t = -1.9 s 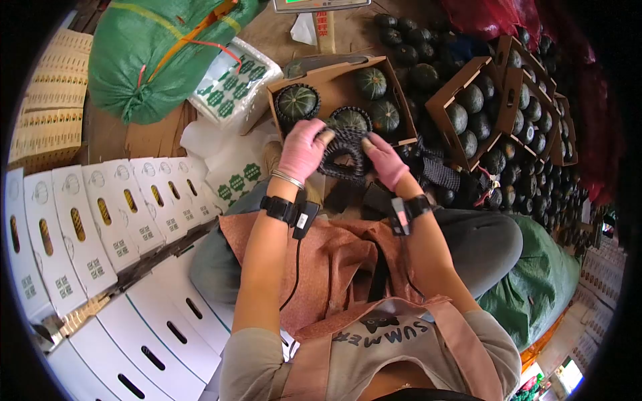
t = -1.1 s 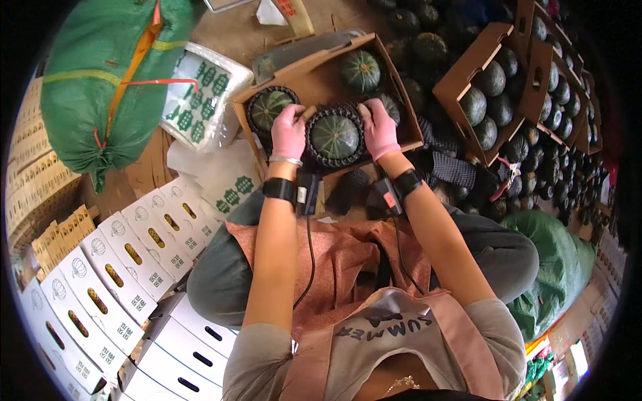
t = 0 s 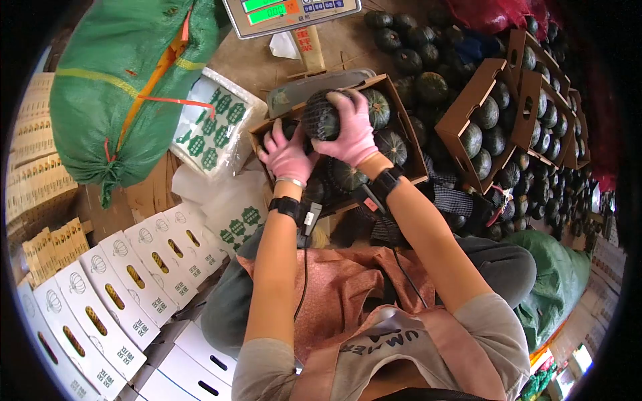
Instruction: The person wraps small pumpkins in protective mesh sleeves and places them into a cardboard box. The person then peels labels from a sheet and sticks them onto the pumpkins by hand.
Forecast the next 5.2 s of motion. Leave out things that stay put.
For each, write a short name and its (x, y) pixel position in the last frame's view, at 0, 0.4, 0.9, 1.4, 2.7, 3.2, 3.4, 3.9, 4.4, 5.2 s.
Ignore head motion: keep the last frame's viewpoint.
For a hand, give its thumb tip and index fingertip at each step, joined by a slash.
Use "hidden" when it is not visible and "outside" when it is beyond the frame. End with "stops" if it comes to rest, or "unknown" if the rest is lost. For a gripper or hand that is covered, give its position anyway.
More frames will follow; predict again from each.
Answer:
black mesh sleeve: (323, 116) (332, 128) (333, 124) stops
small green pumpkin: (324, 116) (332, 126) (333, 124) stops
small green striped pumpkin: (372, 108) (372, 108) (373, 130) (380, 180) (380, 180) (380, 180) (380, 180) (351, 172) (351, 172) (369, 109)
black mesh sleeve: hidden hidden (362, 218) (392, 245) (403, 310) (396, 223) (376, 180) (352, 174) (350, 172) (369, 110)
left hand: (312, 151)/(300, 123) (315, 156)/(301, 141) (370, 230)/(349, 216) (393, 253)/(395, 232) (406, 331)/(409, 313) (379, 220)/(372, 215) (366, 157)/(363, 152) (323, 152)/(321, 153) (334, 168)/(335, 150) (351, 137)/(337, 106)
right hand: (318, 141)/(330, 93) (325, 132)/(314, 99) (374, 147)/(362, 108) (397, 250)/(402, 247) (402, 293)/(401, 284) (434, 205)/(421, 199) (392, 171)/(394, 164) (374, 147)/(374, 144) (375, 166)/(366, 148) (359, 133)/(358, 89)

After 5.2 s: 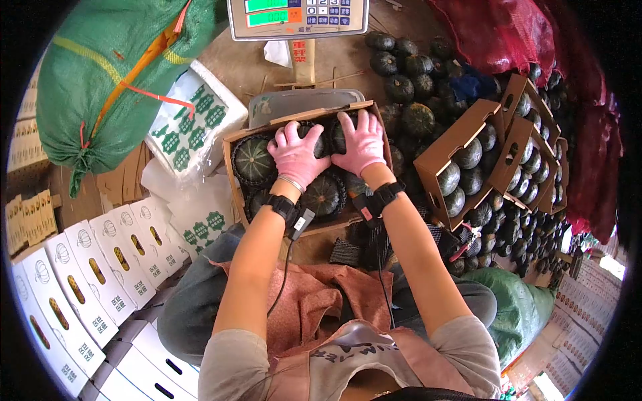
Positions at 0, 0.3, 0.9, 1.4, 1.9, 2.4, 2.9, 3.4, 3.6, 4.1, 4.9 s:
green pumpkin with orange patch: (358, 184) (358, 184) (358, 184) (359, 182) (302, 197) stops
black mesh sleeve: hidden hidden hidden hidden (350, 259) (345, 265) (341, 270) (335, 343) (339, 348) (335, 335) (333, 356)
left hand: (328, 160)/(319, 127) (340, 188)/(329, 172) (370, 241)/(360, 224) (378, 198)/(372, 162) (331, 219)/(319, 185) (343, 259)/(339, 240) (334, 264)/(327, 256) (345, 318)/(330, 301) (350, 329)/(339, 309) (316, 321)/(324, 306) (311, 327)/(318, 312)
right hand: (337, 156)/(344, 112) (373, 140)/(375, 126) (363, 135)/(360, 129) (359, 136)/(357, 125) (360, 134)/(358, 122) (358, 140)/(351, 129) (351, 250)/(349, 242) (336, 325)/(332, 308) (351, 317)/(343, 311) (349, 297)/(349, 291) (360, 342)/(338, 334)

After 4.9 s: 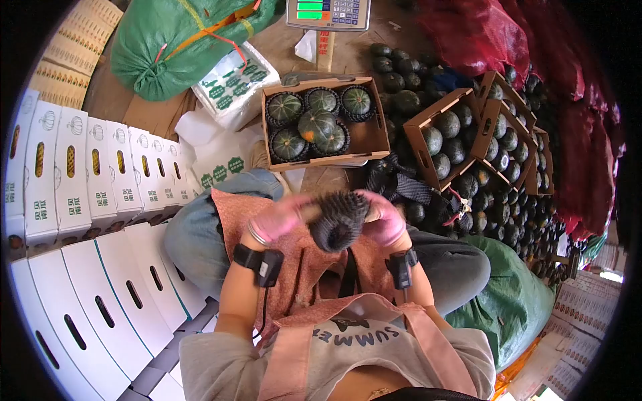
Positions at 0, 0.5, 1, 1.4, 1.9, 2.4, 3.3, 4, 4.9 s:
green pumpkin with orange patch: (317, 126) (317, 126) (334, 139) (333, 132) (370, 119) (362, 129) (363, 134) stops
black mesh sleeve: (338, 220) (314, 130) (335, 134) (336, 128) (370, 117) (360, 128) (361, 135) stops
sheet of green labels: (221, 170) (221, 170) (221, 170) (221, 170) (221, 170) (221, 170) (221, 170) (225, 170) (189, 148)
left hand: (317, 209)/(323, 206) (301, 121)/(296, 119) (315, 118)/(313, 120) (328, 133)/(327, 116) (338, 118)/(344, 114) (342, 152)/(338, 123) (185, 104)/(184, 92) (228, 180)/(210, 152) (183, 160)/(181, 157)
right hand: (363, 215)/(342, 204) (329, 116)/(334, 115) (352, 122)/(353, 122) (354, 136)/(352, 124) (360, 127)/(383, 106) (355, 144)/(356, 118) (360, 97)/(362, 98) (402, 71)/(408, 69) (316, 101)/(313, 98)

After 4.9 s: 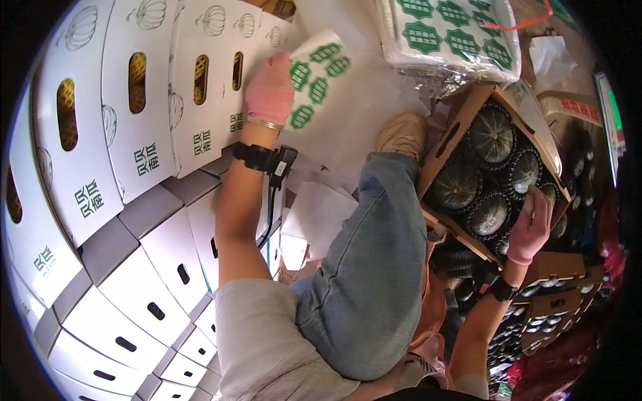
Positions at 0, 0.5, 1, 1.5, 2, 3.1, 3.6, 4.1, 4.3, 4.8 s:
sheet of green labels: (315, 80) (297, 138) stops
plastic pack of green label sheets: (451, 28) (451, 28) (458, 14) (452, 7) (445, 7) (432, 11) (437, 8) (442, 4) (444, 4) (439, 1)
left hand: (287, 69)/(286, 61) (403, 57)/(422, 79) outside (427, 16)/outside (448, 26)/outside (392, 65)/(393, 47) (409, 26)/(373, 10) (411, 25)/(385, 2) (422, 22)/(400, 1) (425, 18)/(415, 13)
right hand: (530, 196)/(532, 186) (468, 179)/(472, 170) (516, 73)/(520, 41) (483, 52)/(496, 42) (479, 33)/(481, 19) (433, 27)/(453, 28) (432, 28)/(448, 24) (438, 27)/(447, 22) (441, 31)/(449, 22) (422, 30)/(457, 17)

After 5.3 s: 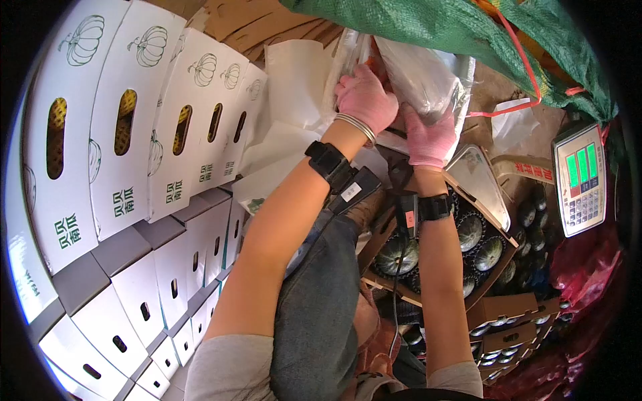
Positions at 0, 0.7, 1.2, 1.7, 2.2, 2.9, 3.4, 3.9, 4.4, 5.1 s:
plastic pack of green label sheets: (421, 82) (439, 76) (415, 87) (429, 63) stops
plastic pack of orange label sheets: (373, 60) (381, 78) (333, 116) (411, 97) (416, 98) (398, 100) (399, 80) (398, 95) (387, 106) (387, 111)
left hand: (384, 94)/(357, 75) (377, 82)/(375, 76) (277, 133)/(277, 118) (398, 130)/(391, 85) (432, 91)/(432, 60) (400, 62)/(412, 37) (418, 140)/(429, 116) (423, 91)/(409, 59) (380, 83)/(385, 56) (364, 47)/(373, 31)
right hand: (404, 103)/(436, 90) (419, 97)/(440, 93) (382, 139)/(411, 125) (432, 133)/(431, 132) (426, 138)/(427, 123) (401, 140)/(412, 122) (418, 140)/(422, 130) (390, 160)/(395, 158) (371, 162)/(377, 159) (363, 167)/(369, 158)

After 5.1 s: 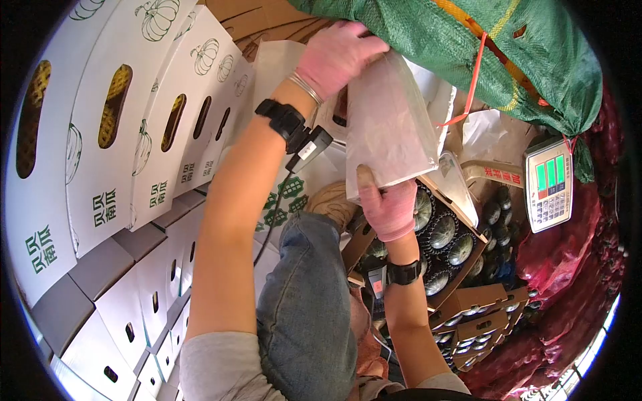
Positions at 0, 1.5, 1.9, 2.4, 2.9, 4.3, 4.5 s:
plastic pack of orange label sheets: (389, 120) (398, 120) (408, 113) (412, 112) (414, 115) (362, 127) (328, 115)
left hand: (368, 55)/(380, 42) (350, 32)/(351, 23) (334, 28)/(326, 12) (410, 151)/(411, 117) (432, 120)/(423, 107) (326, 190)/(324, 180) (292, 216)/(298, 207)
right hand: (361, 172)/(365, 162) (379, 162)/(381, 159) (407, 164)/(396, 163) (459, 140)/(469, 125) (472, 135)/(470, 130) (375, 192)/(379, 167) (390, 178)/(394, 160)

